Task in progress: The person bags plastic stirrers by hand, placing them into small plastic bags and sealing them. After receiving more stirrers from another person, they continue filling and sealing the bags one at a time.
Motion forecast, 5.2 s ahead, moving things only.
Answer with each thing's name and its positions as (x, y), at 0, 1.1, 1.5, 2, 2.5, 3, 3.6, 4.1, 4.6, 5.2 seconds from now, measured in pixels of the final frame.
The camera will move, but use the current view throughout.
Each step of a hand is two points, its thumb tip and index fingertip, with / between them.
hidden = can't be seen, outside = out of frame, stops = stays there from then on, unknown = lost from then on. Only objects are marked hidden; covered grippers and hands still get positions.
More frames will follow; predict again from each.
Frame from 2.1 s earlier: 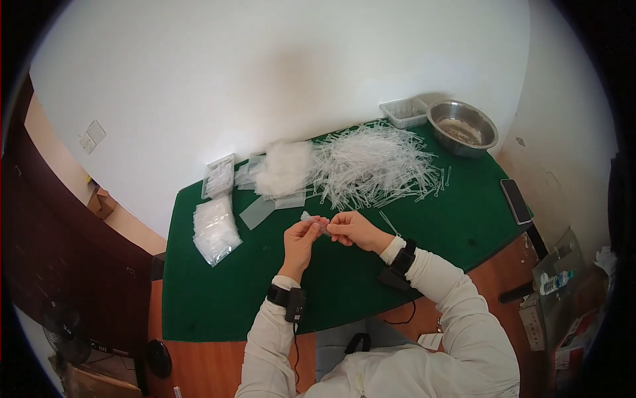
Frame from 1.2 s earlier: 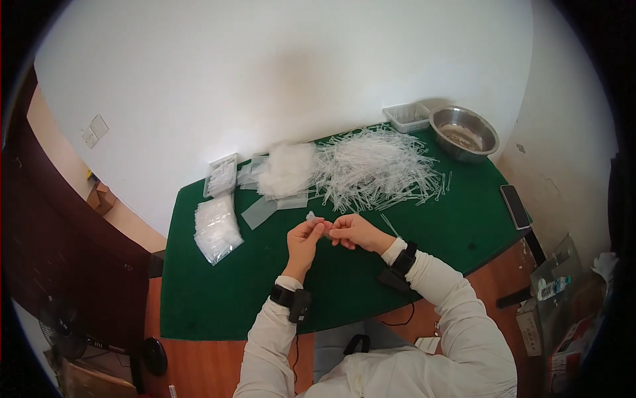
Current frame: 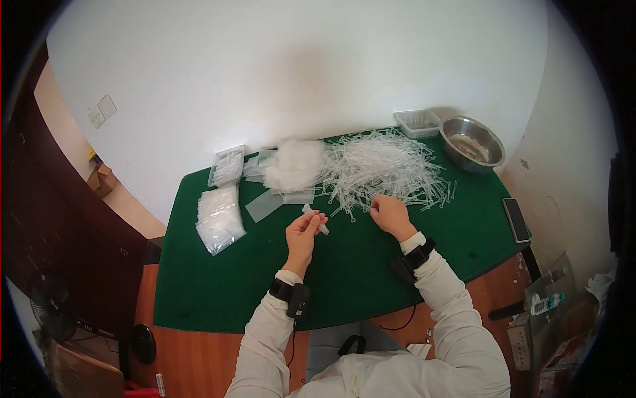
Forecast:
bundle of clear plastic stirrers: (316, 219) (341, 245) (340, 235) (338, 230) (299, 213) (277, 210) (295, 211) (306, 215) stops
small clear zip bag: (299, 196) (299, 196) (299, 196) (299, 196) (299, 196) (306, 200) (359, 210) (350, 217) (350, 220) (325, 223)
left hand: (316, 217)/(318, 211) (341, 241)/(348, 239) (343, 236)/(346, 230) (340, 234)/(342, 229) (306, 214)/(307, 211) (278, 208)/(278, 205) (295, 210)/(296, 206) (308, 213)/(311, 210) stops
right hand: (374, 208)/(375, 207) (349, 231)/(346, 220) (344, 227)/(339, 217) (341, 227)/(339, 214) (326, 213)/(321, 203) (327, 217)/(316, 200) (381, 218)/(379, 196) (347, 230)/(335, 195) (353, 233)/(337, 199) (327, 235)/(321, 197)

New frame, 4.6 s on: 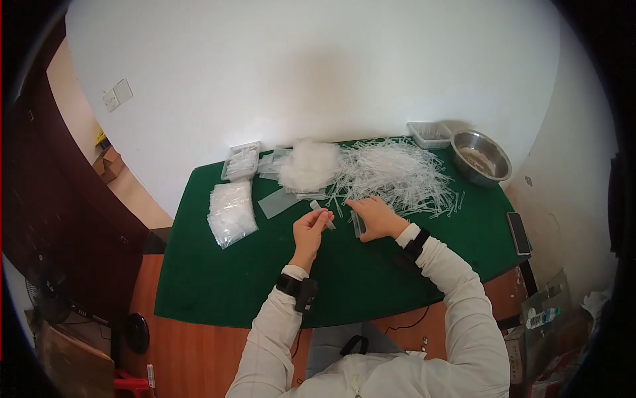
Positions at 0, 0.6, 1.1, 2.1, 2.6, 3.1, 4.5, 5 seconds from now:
bundle of clear plastic stirrers: (323, 215) (324, 216) (343, 227) (346, 230) (337, 213) (339, 228) (357, 251) (358, 256)
small clear zip bag: (362, 223) (338, 224) (355, 244) (347, 237) (339, 226) (337, 226) (357, 248) (359, 252)
left hand: (323, 214)/(327, 210) (321, 213)/(328, 211) (342, 227)/(346, 224) (338, 222)/(339, 218) (327, 212)/(328, 207) (318, 210)/(318, 204) (341, 229)/(342, 228) (346, 232)/(346, 231)
right hand: (363, 236)/(350, 202) (340, 236)/(337, 198) (341, 222)/(335, 205) (349, 218)/(345, 212) (345, 204)/(341, 195) (346, 231)/(341, 228) (355, 225)/(355, 225) (350, 230)/(350, 229)

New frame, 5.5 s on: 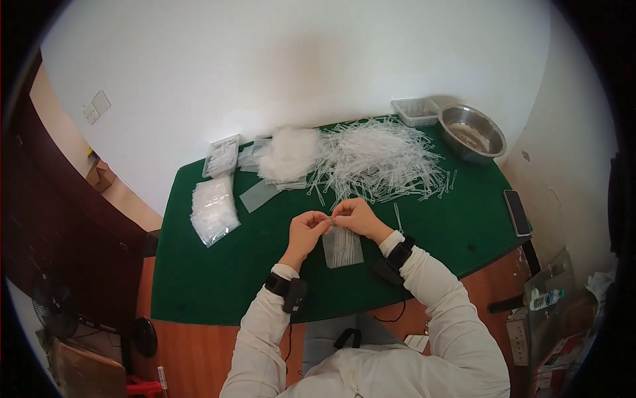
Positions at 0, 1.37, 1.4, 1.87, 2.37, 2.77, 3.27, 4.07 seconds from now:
bundle of clear plastic stirrers: (343, 247) (330, 251) (331, 252) (331, 250) (339, 243) (341, 241) (347, 247) (337, 241)
small clear zip bag: (342, 244) (329, 249) (329, 249) (331, 246) (338, 238) (340, 237) (348, 243) (336, 237)
left hand: (328, 220)/(327, 220) (332, 225)/(330, 223) (332, 225)/(330, 223) (326, 224)/(325, 223) (316, 219)/(316, 218) (316, 220)/(317, 218) (327, 224)/(328, 222) (314, 219)/(314, 218)
right hand: (335, 220)/(335, 218) (337, 222)/(336, 220) (337, 222)/(337, 220) (338, 221)/(338, 219) (347, 213)/(346, 212) (346, 212)/(344, 209) (335, 224)/(335, 220) (345, 212)/(343, 211)

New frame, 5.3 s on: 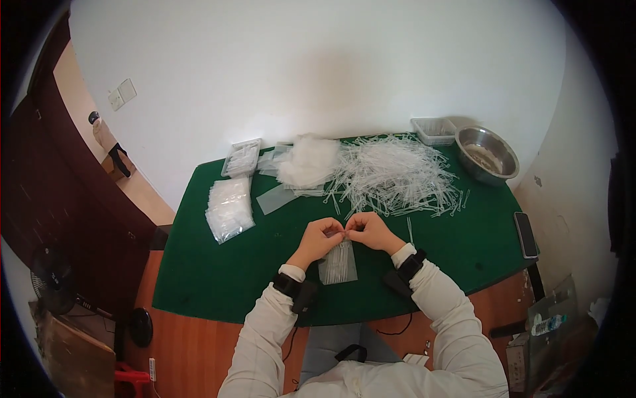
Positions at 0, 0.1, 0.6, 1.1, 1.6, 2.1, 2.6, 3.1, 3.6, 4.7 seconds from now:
bundle of clear plastic stirrers: (338, 262) (338, 262) (348, 253) (354, 258) (354, 258) (355, 252) (345, 264) (341, 266) (349, 255) (353, 253)
small clear zip bag: (338, 259) (338, 259) (347, 248) (355, 254) (353, 254) (354, 248) (344, 261) (342, 263) (348, 250) (352, 248)
left hand: (342, 235)/(340, 233) (341, 235)/(340, 233) (329, 230)/(330, 228) (340, 234)/(339, 232) (339, 234)/(338, 232) (336, 232)/(335, 229) (346, 239)/(345, 234) (344, 239)/(343, 236) (333, 231)/(334, 230) (336, 230)/(335, 229)
right hand: (348, 235)/(349, 233) (348, 235)/(349, 233) (358, 226)/(359, 225) (350, 233)/(349, 229) (352, 233)/(351, 231) (364, 225)/(364, 224) (353, 236)/(352, 234) (350, 237)/(352, 234) (360, 228)/(361, 225) (361, 225)/(360, 224)

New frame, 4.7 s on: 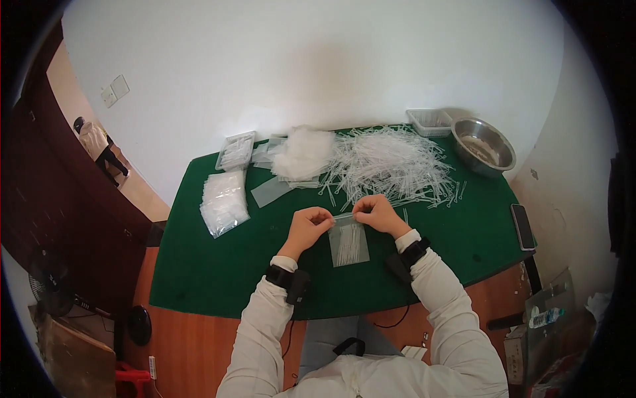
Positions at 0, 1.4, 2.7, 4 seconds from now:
bundle of clear plastic stirrers: (349, 245) (317, 216) (226, 208) (226, 208)
small clear zip bag: (348, 240) (313, 215) (225, 208) (225, 208)
left hand: (331, 221)/(330, 221) (293, 221)/(294, 221) (236, 219)/(203, 202) (352, 235)/(342, 211)
right hand: (357, 217)/(356, 215) (361, 203)/(362, 204) (360, 206)/(361, 206) (361, 212)/(355, 203)

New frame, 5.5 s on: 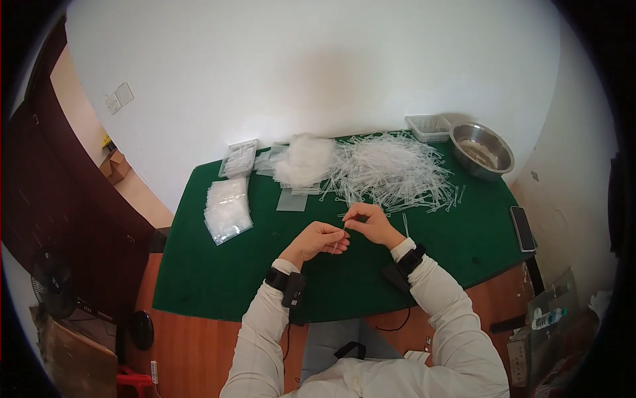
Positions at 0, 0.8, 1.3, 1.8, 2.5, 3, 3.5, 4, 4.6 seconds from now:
small bunch of clear plastic stirrers: (345, 230) (319, 211) (320, 213) (324, 214) (319, 212) (326, 212) (330, 216) (306, 205) (325, 215)
left hand: (342, 231)/(346, 236) (318, 208)/(324, 206) (317, 209)/(323, 207) (323, 212)/(327, 209) (316, 208)/(321, 204) (323, 211)/(329, 208) (327, 215)/(332, 213) (306, 204)/(310, 200) (323, 211)/(328, 208)
right hand: (347, 224)/(347, 221) (355, 222)/(361, 217) (364, 216)/(370, 212) (350, 218)/(355, 215) (344, 215)/(345, 218) (338, 225)/(340, 226) (338, 226)/(339, 225) (366, 201)/(370, 200) (356, 211)/(360, 209)

